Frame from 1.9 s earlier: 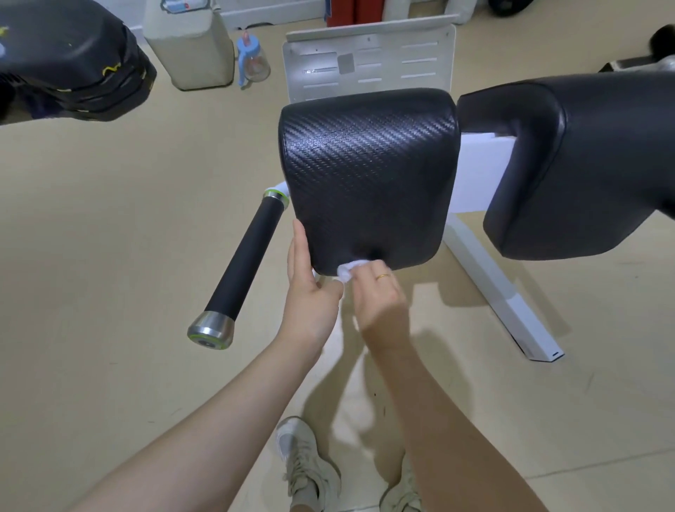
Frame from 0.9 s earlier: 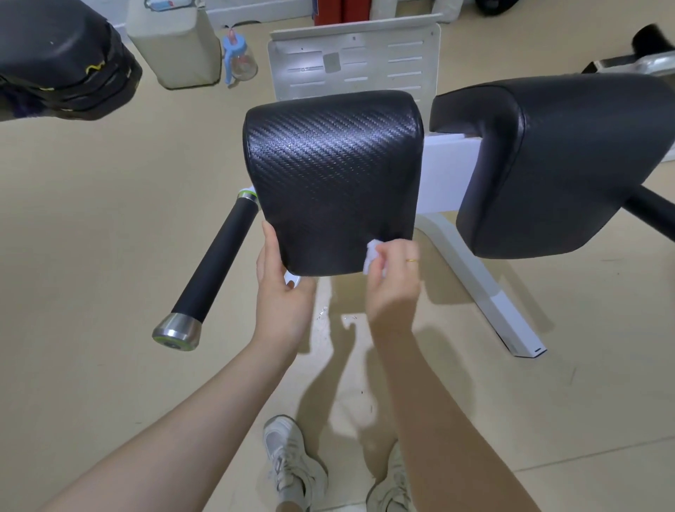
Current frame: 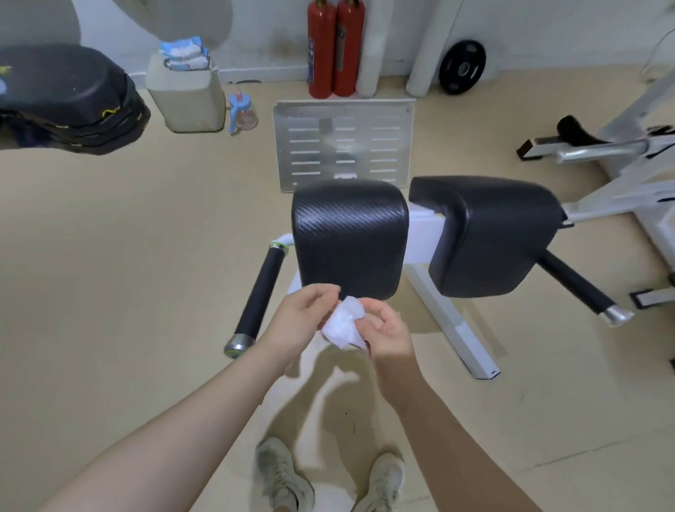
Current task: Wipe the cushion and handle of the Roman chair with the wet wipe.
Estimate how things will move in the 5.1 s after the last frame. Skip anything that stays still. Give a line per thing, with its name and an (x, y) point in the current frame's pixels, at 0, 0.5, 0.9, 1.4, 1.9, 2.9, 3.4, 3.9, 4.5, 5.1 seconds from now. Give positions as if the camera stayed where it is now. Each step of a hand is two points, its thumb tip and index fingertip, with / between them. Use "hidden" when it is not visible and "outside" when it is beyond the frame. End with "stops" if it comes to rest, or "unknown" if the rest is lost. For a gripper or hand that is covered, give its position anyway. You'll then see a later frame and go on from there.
white wet wipe: (344, 323) (293, 264) (295, 180) (295, 199) (296, 206) hidden hidden hidden (375, 178) (395, 193)
left hand: (334, 295)/(344, 293) (285, 243)/(281, 243) (302, 201)/(290, 204) (306, 216)/(300, 225) (307, 217)/(297, 227) (306, 191)/(297, 202) (312, 171)/(309, 175) (313, 181)/(314, 176) (315, 181)/(310, 180) (312, 175)/(314, 171)
right hand: (356, 322)/(349, 308) (300, 248)/(296, 245) (299, 165)/(285, 169) (300, 186)/(296, 202) (298, 185)/(292, 209) (296, 181)/(290, 196) (333, 177)/(328, 188) (345, 174)/(338, 184) (384, 173)/(375, 176) (402, 192)/(395, 193)

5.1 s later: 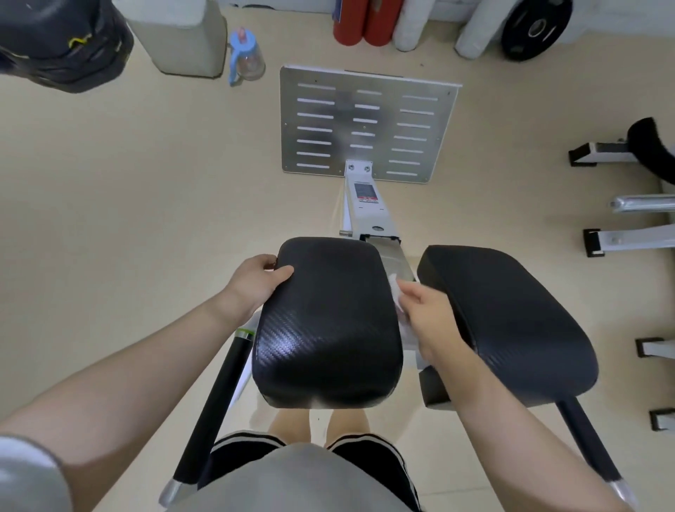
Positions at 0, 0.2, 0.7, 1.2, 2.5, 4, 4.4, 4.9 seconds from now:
white wet wipe: (397, 292) (400, 311) (407, 346) (400, 386) (310, 410) (206, 419) (195, 441) (183, 467)
left hand: (292, 265)/(293, 268) (279, 277)/(296, 280) (269, 299)/(294, 283) (243, 323)/(258, 311) (253, 407)/(266, 389) (170, 430)/(187, 400) (187, 442)/(202, 428) (161, 422)/(199, 426)
right hand: (404, 298)/(397, 288) (403, 313)/(399, 295) (413, 340)/(405, 317) (403, 388)/(400, 369) (316, 412)/(306, 413) (219, 414)/(211, 396) (229, 359)/(222, 348) (197, 472)/(179, 472)

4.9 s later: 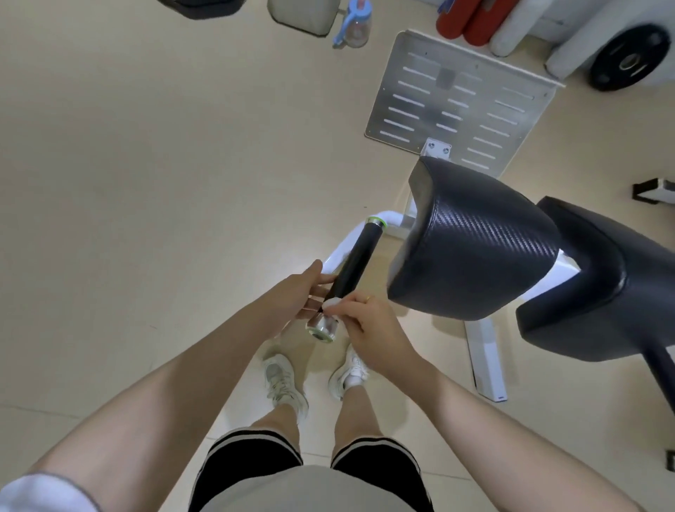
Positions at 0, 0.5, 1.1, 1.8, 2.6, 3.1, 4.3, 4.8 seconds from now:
white wet wipe: (331, 304) (365, 264) (372, 271) (381, 280) (400, 319) (559, 358) (615, 203) (557, 198)
left hand: (319, 259)/(344, 278) (320, 260)/(341, 278) (285, 246)/(308, 275) (334, 305)/(340, 282) (345, 283)/(353, 266) (532, 344)/(544, 349) (579, 204)/(569, 191) (572, 216)/(550, 216)
right hand: (344, 310)/(326, 309) (370, 264)/(361, 261) (351, 220)/(344, 219) (391, 289)/(380, 280) (407, 319)/(396, 312) (581, 349)/(566, 354) (628, 188)/(610, 184) (568, 194)/(555, 195)

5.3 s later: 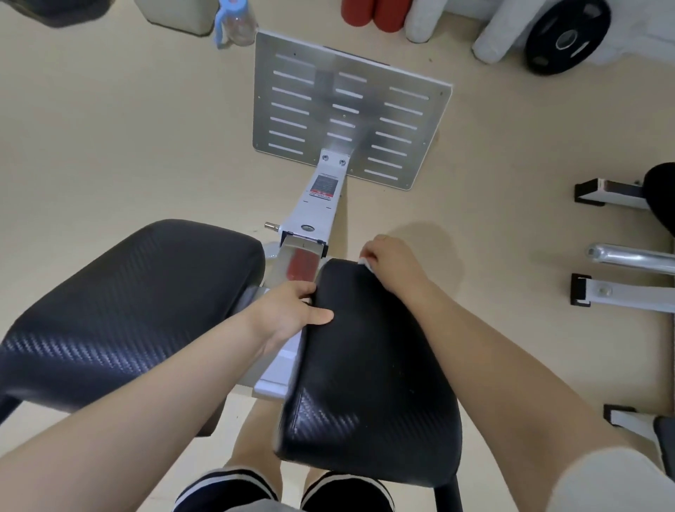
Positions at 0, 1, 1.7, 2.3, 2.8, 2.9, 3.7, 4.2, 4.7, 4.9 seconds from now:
white wet wipe: (365, 262) (413, 319) (423, 312) (410, 336) (389, 343) (387, 317) (326, 332) (327, 335) (320, 372) (288, 408)
left hand: (328, 318)/(324, 296) (377, 335)/(342, 297) (377, 336)/(353, 309) (360, 392)/(334, 324) (362, 392)/(339, 326) (360, 388)/(333, 319) (322, 395)/(325, 333) (291, 312)/(312, 317) (273, 374)/(305, 371) (296, 395)/(319, 412)
right hand: (370, 257)/(364, 259) (404, 311)/(423, 331) (426, 308)/(420, 314) (407, 332)/(406, 343) (384, 339)/(384, 348) (380, 310)/(387, 322) (332, 326)/(323, 337) (337, 327)/(327, 334) (324, 383)/(324, 372) (284, 464)/(291, 430)

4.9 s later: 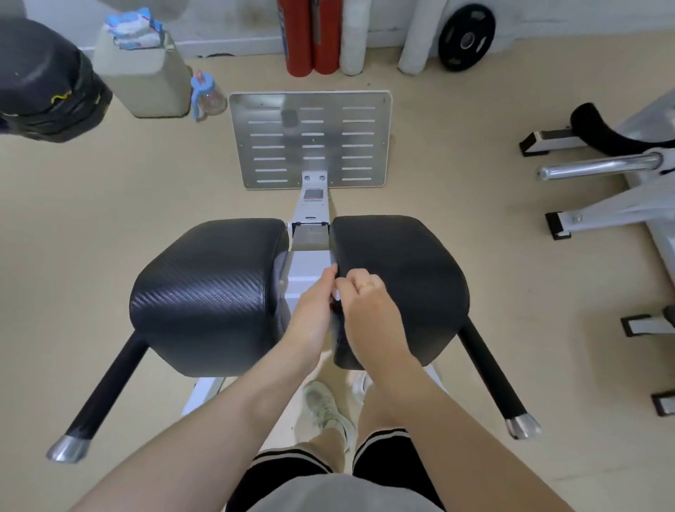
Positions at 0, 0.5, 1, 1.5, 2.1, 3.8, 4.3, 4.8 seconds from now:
white wet wipe: (336, 293) (363, 281) (367, 304) (425, 313) (391, 329) (406, 328) (435, 333) (415, 370)
left hand: (339, 270)/(358, 276) (345, 290)/(338, 260) (347, 293)/(352, 265) (345, 312)/(336, 281) (343, 330)/(350, 296) (356, 365)/(331, 324) (358, 367)/(336, 323) (355, 371)/(336, 323)
right hand: (346, 338)/(343, 305) (376, 295)/(363, 295) (378, 314)/(370, 315) (433, 316)/(426, 305) (404, 332)/(396, 325) (408, 332)/(404, 333) (438, 335)/(442, 348) (416, 370)/(417, 383)

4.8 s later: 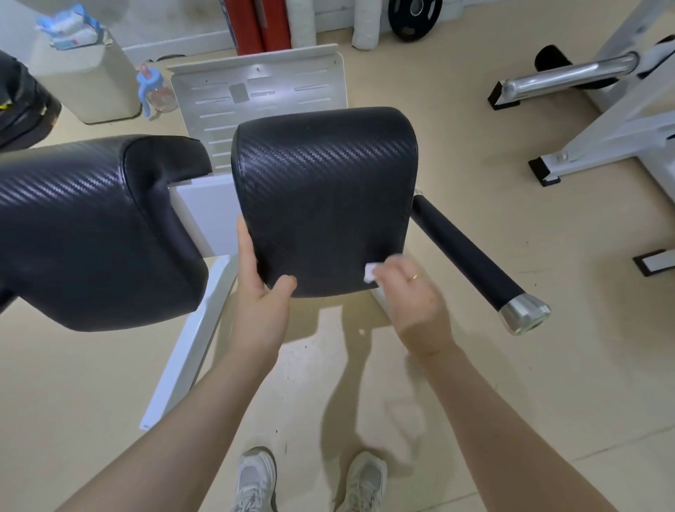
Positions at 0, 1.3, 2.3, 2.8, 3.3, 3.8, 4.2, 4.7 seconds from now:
white wet wipe: (372, 272) (297, 225) (354, 283) (277, 171) (239, 155) (237, 151) (251, 147) (254, 144)
left hand: (287, 278)/(244, 203) (241, 298)/(259, 230) (255, 291)/(250, 219) (228, 215)/(219, 169) (247, 182)/(240, 163) (238, 170)/(246, 170) (228, 132)/(242, 140) (260, 118)/(258, 138)
right hand: (374, 274)/(376, 289) (304, 232)/(297, 232) (365, 271)/(349, 276) (285, 151)/(247, 145) (235, 141)/(234, 159) (235, 142)/(231, 154) (249, 141)/(251, 150) (253, 138)/(253, 148)

